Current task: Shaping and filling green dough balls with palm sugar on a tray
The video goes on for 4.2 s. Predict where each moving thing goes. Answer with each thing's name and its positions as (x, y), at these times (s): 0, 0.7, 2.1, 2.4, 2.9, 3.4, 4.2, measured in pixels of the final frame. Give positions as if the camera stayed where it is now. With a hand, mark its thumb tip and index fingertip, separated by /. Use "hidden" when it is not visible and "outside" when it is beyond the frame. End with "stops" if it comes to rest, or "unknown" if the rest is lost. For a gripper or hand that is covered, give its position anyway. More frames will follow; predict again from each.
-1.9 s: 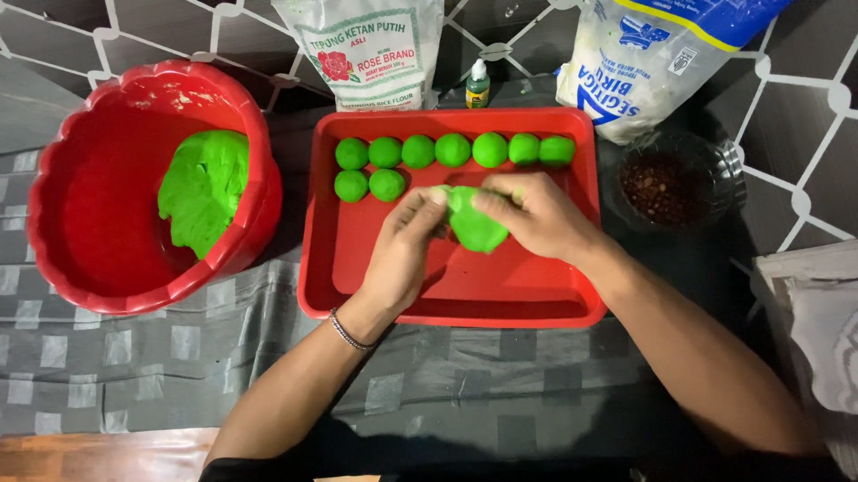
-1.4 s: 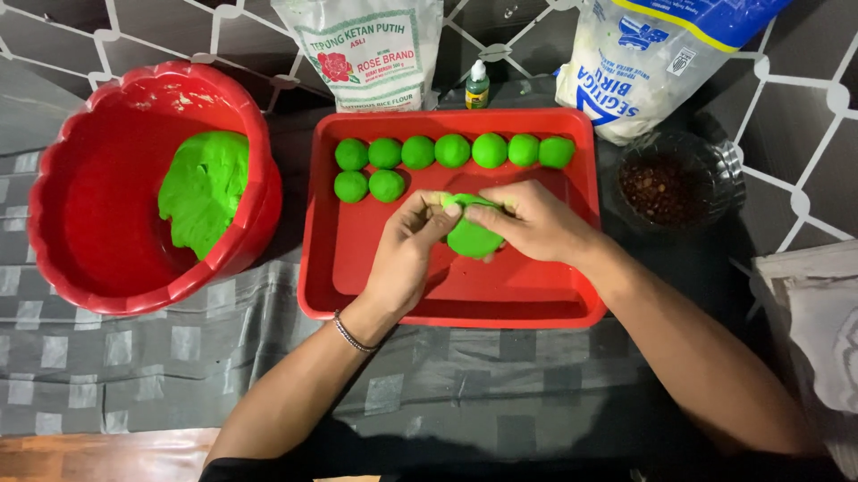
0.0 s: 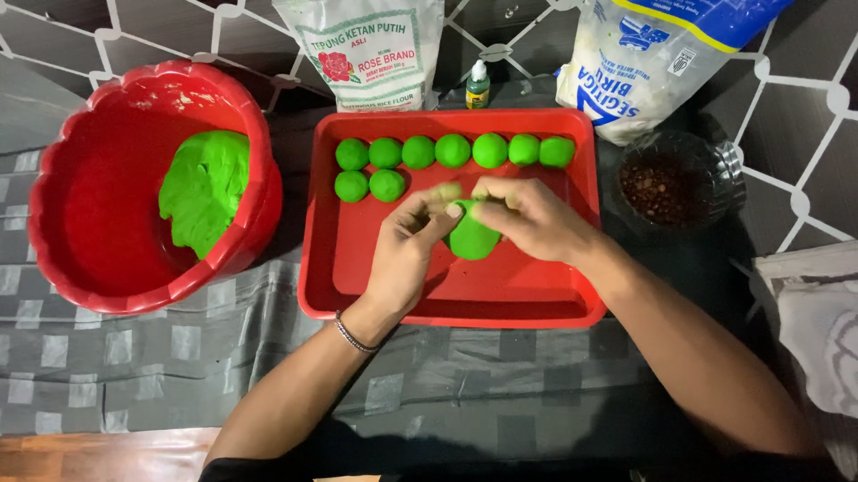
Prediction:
small piece of green dough: (473, 230) (478, 227) (457, 223) (469, 216) (463, 228) (470, 244) (478, 233)
left hand: (463, 209)/(462, 191) (464, 210)/(457, 189) (456, 208)/(460, 210) (458, 211)/(466, 211) (453, 204)/(459, 204) (462, 203)/(463, 200) (472, 219)/(468, 213)
right hand: (472, 207)/(483, 229) (481, 197)/(475, 218) (465, 215)/(461, 197) (476, 205)/(470, 216) (467, 218)/(478, 235) (464, 231)/(487, 246) (474, 208)/(475, 228)

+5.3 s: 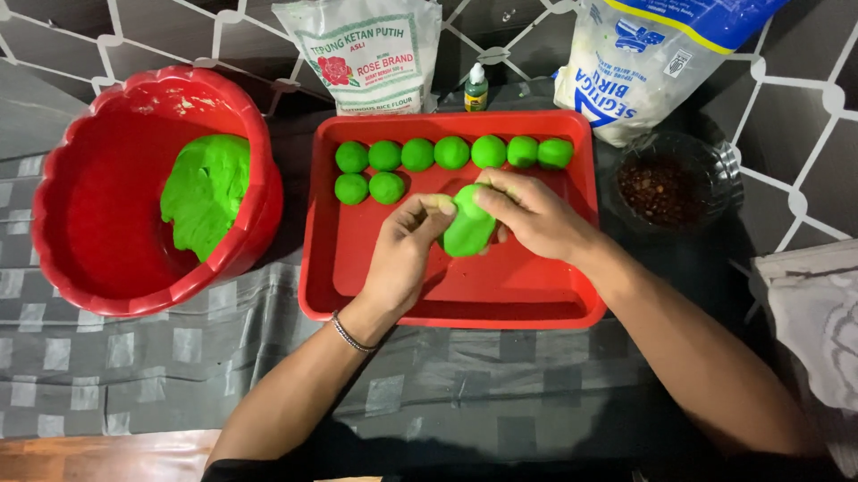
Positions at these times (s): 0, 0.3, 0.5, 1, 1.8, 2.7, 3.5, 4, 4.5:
left hand: (457, 209)/(461, 207) (462, 210)/(463, 206) (451, 207)/(450, 186) (466, 210)/(470, 213) (454, 200)/(467, 205) (472, 214)/(468, 193) (462, 210)/(458, 189) (459, 216)/(442, 190) (461, 210)/(464, 202)
right hand: (476, 194)/(475, 211) (476, 197)/(477, 212) (475, 203)/(478, 220) (474, 202)/(465, 220) (472, 209)/(472, 218) (472, 202)/(474, 204) (471, 206)/(468, 199) (471, 202)/(471, 207) (463, 215)/(466, 215)

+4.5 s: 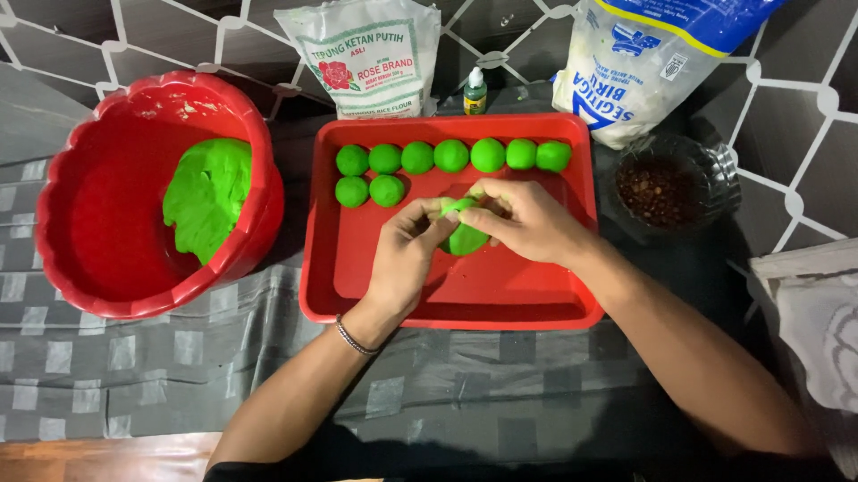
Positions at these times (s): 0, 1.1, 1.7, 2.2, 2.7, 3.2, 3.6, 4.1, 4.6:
small piece of green dough: (465, 228) (464, 216) (464, 226) (466, 224) (460, 227) (466, 226) (480, 285) (523, 235) (473, 166)
left hand: (460, 212)/(462, 204) (460, 206)/(461, 210) (462, 212)/(465, 207) (454, 210)/(445, 187) (455, 207)/(457, 207) (439, 197)/(449, 186) (418, 196)/(504, 214) (480, 157)/(556, 171) (376, 107)/(490, 82)
right hand: (461, 217)/(464, 218) (468, 203)/(477, 217) (471, 199)/(474, 209) (468, 202)/(464, 207) (477, 203)/(457, 183) (469, 210)/(468, 207) (466, 286)/(471, 274) (510, 183)/(515, 155) (478, 230)/(466, 149)

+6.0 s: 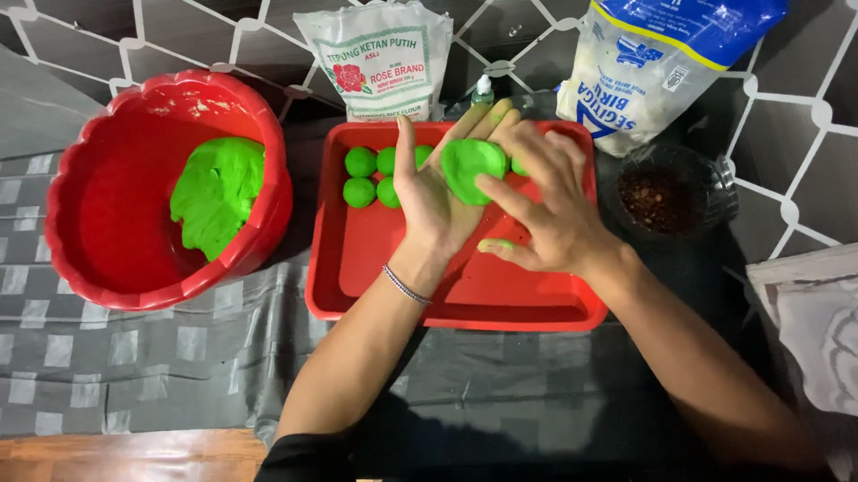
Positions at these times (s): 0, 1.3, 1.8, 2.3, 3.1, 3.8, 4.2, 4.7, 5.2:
small piece of green dough: (473, 170) (484, 179) (482, 181) (485, 182) (483, 183) (485, 185) (481, 184) (497, 178) (491, 185)
left hand: (402, 118)/(489, 102) (418, 125)/(499, 111) (421, 128)/(495, 116) (427, 129)/(500, 114) (436, 132)/(495, 114) (477, 160)/(494, 115) (438, 142)/(489, 121) (444, 141)/(508, 125) (417, 136)/(498, 125)
right hand: (481, 250)/(482, 180) (485, 237)/(495, 162) (480, 221)/(476, 167) (488, 210)/(502, 132) (481, 231)/(476, 163) (497, 223)/(477, 165) (474, 220)/(467, 161) (512, 179)/(499, 153) (508, 251)/(479, 199)

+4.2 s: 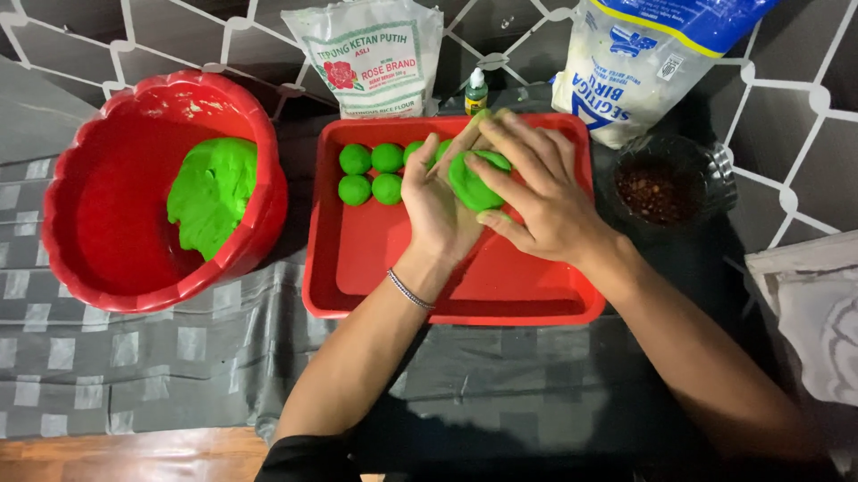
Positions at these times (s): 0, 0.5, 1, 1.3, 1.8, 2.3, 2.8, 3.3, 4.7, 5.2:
small piece of green dough: (477, 179) (493, 173) (486, 180) (480, 177) (480, 178) (480, 178) (479, 176) (473, 177) (485, 180) (486, 180)
left hand: (433, 138)/(485, 115) (438, 137)/(504, 119) (411, 132)/(495, 119) (399, 130)/(485, 110) (403, 128)/(489, 107) (405, 129)/(487, 108) (407, 124)/(488, 102) (444, 140)/(474, 117) (414, 126)/(502, 111) (415, 127)/(502, 111)
right hand: (470, 216)/(462, 156) (508, 174)/(495, 148) (504, 247)/(475, 194) (486, 240)/(478, 164) (479, 213)/(472, 152) (477, 232)/(469, 161) (475, 223)/(475, 143) (476, 233)/(468, 192) (686, 188)/(665, 202) (649, 182)/(642, 163)

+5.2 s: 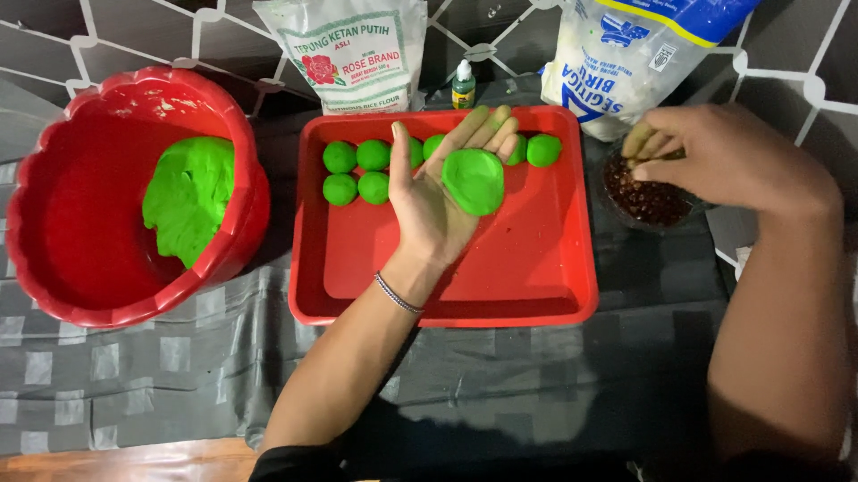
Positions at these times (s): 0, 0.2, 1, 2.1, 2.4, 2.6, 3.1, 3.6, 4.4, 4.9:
small piece of green dough: (473, 181) (477, 185) (476, 185) (478, 188) (477, 186) (479, 186) (476, 185) (485, 181) (488, 163) (475, 163)
pinch of brown palm sugar: hidden (590, 158) (472, 178) (478, 179) (476, 178) (478, 178) (474, 179) hidden hidden hidden
left hand: (397, 127)/(488, 108) (403, 128)/(493, 111) (403, 128)/(490, 112) (402, 130)/(496, 116) (401, 130)/(494, 115) (402, 129)/(499, 113) (396, 130)/(492, 113) (423, 129)/(514, 123) (418, 127)/(500, 118) (442, 130)/(491, 126)
right hand: (640, 178)/(631, 159) (559, 192)/(548, 166) (493, 177)/(467, 145) (531, 303)/(475, 257) (526, 267)/(497, 221) (522, 197)/(487, 154) (516, 241)/(502, 181) (503, 172)/(502, 148) (502, 158)/(504, 134) (481, 151)/(476, 133)

